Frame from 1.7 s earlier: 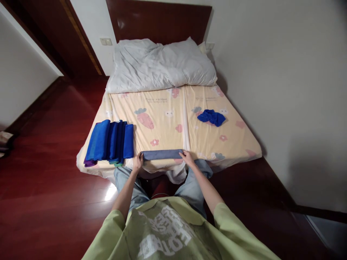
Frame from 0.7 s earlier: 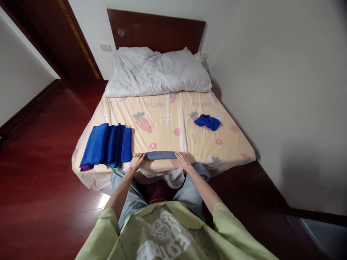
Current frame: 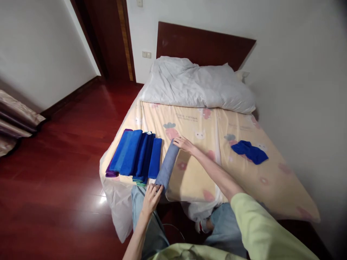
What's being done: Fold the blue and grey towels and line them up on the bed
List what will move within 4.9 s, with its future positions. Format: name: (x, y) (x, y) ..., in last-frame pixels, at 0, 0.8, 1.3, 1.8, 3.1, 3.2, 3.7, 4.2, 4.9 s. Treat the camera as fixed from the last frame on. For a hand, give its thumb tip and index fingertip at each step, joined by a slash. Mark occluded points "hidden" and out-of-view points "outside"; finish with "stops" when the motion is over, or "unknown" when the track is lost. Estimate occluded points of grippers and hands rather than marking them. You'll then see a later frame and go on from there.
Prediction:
grey towel: (168, 165) (152, 155) stops
blue towel: (249, 152) (249, 152) (249, 152) (249, 152) (255, 149) (255, 149) (219, 199) (227, 212) (222, 219)
left hand: (158, 193)/(164, 186) (148, 184)/(153, 173) (174, 228)/(175, 228) (206, 222)/(207, 219) (199, 178)/(199, 177) (199, 178)/(199, 178) (203, 191)/(204, 188) (240, 234)/(237, 224) (197, 201)/(203, 195)
right hand: (177, 144)/(172, 145) (171, 147)/(166, 144) (240, 241)/(240, 246) (251, 247)/(245, 246) (245, 148)/(242, 147) (251, 153)/(248, 152) (249, 231)/(242, 224) (247, 233)/(237, 224) (272, 243)/(261, 231)

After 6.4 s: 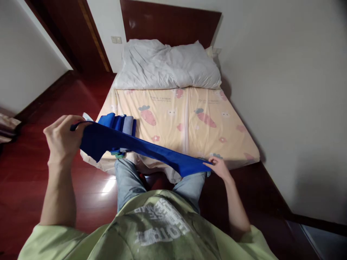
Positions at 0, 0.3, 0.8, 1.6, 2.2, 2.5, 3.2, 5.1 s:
blue towel: (146, 149) (153, 148) (177, 137) (182, 135) (183, 131) (184, 111) (180, 140) (178, 143)
left hand: (85, 121)/(85, 121) (90, 121)/(89, 121) (106, 115)/(105, 115) (111, 110)/(112, 112) (131, 108)/(131, 108) (135, 91)/(136, 92) (139, 150)/(142, 151) (147, 181)/(150, 181)
right hand: (204, 163)/(210, 164) (229, 153)/(231, 149) (262, 131)/(261, 131) (272, 131)/(271, 131) (247, 122)/(249, 124) (241, 110)/(239, 109) (220, 155)/(218, 154) (182, 155)/(184, 157)

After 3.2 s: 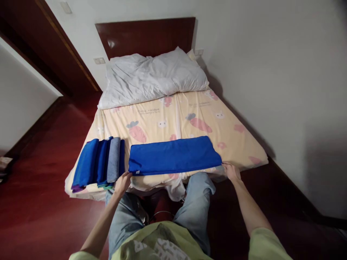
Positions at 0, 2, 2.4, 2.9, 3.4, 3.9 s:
left hand: (129, 177)/(133, 176) (144, 212)/(147, 212) (144, 212)/(147, 211) (162, 159)/(166, 158) (174, 142)/(173, 141) (173, 139)/(173, 139)
right hand: (222, 166)/(220, 165) (179, 175)/(182, 176) (178, 173)/(180, 170) (177, 175)/(180, 173) (179, 177)/(179, 177) (180, 178)/(178, 176)

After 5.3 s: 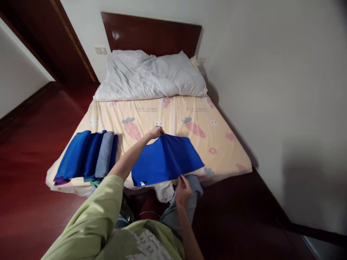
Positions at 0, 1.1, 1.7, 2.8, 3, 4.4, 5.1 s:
blue towel: (166, 157) (137, 146) (144, 156) (142, 138) (145, 157) (147, 159) (148, 159)
left hand: (160, 135)/(165, 135) (94, 128)/(96, 121) (101, 139)/(102, 137) (110, 146)/(112, 143) (123, 174)/(125, 171) (133, 137)/(133, 136) (136, 137)/(136, 137)
right hand: (181, 177)/(180, 174) (169, 136)/(173, 129) (180, 147)/(182, 139) (172, 148)/(173, 145) (162, 171)/(166, 172) (161, 137)/(160, 139) (163, 138)/(163, 138)

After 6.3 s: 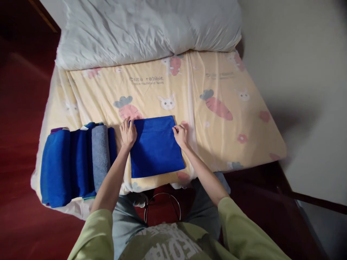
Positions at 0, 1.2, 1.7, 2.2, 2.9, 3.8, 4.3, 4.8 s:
blue towel: (156, 147) (157, 145) (154, 147) (155, 151) (158, 160) (158, 162) (157, 161) (157, 159)
left hand: (135, 126)/(135, 120) (143, 129)/(139, 121) (146, 166)/(143, 155) (135, 180)/(142, 170) (134, 191)/(141, 179) (129, 185)/(131, 181) (130, 180)/(132, 178) (130, 179)/(131, 176)
right hand: (174, 126)/(172, 126) (167, 122)/(168, 115) (174, 151)/(174, 140) (184, 171)/(174, 164) (186, 181)/(178, 174) (186, 175)/(183, 170) (185, 171)/(182, 168) (184, 170)/(182, 167)

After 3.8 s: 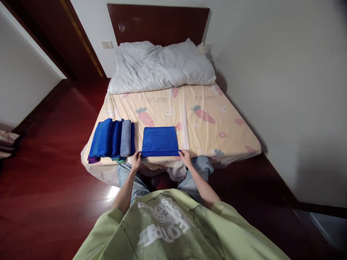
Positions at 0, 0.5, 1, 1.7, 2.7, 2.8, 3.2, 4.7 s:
left hand: (141, 153)/(142, 153) (142, 152)/(142, 153) (142, 153)/(142, 153) (142, 152)/(142, 153) (142, 152)/(142, 153) (142, 152)/(142, 153) (142, 152)/(142, 152) (141, 164)/(147, 157)
right hand: (179, 152)/(178, 151) (179, 150)/(178, 151) (178, 150)/(178, 151) (179, 150)/(178, 151) (178, 151)/(178, 153) (178, 151)/(179, 154) (178, 151)/(176, 151) (180, 160)/(173, 156)

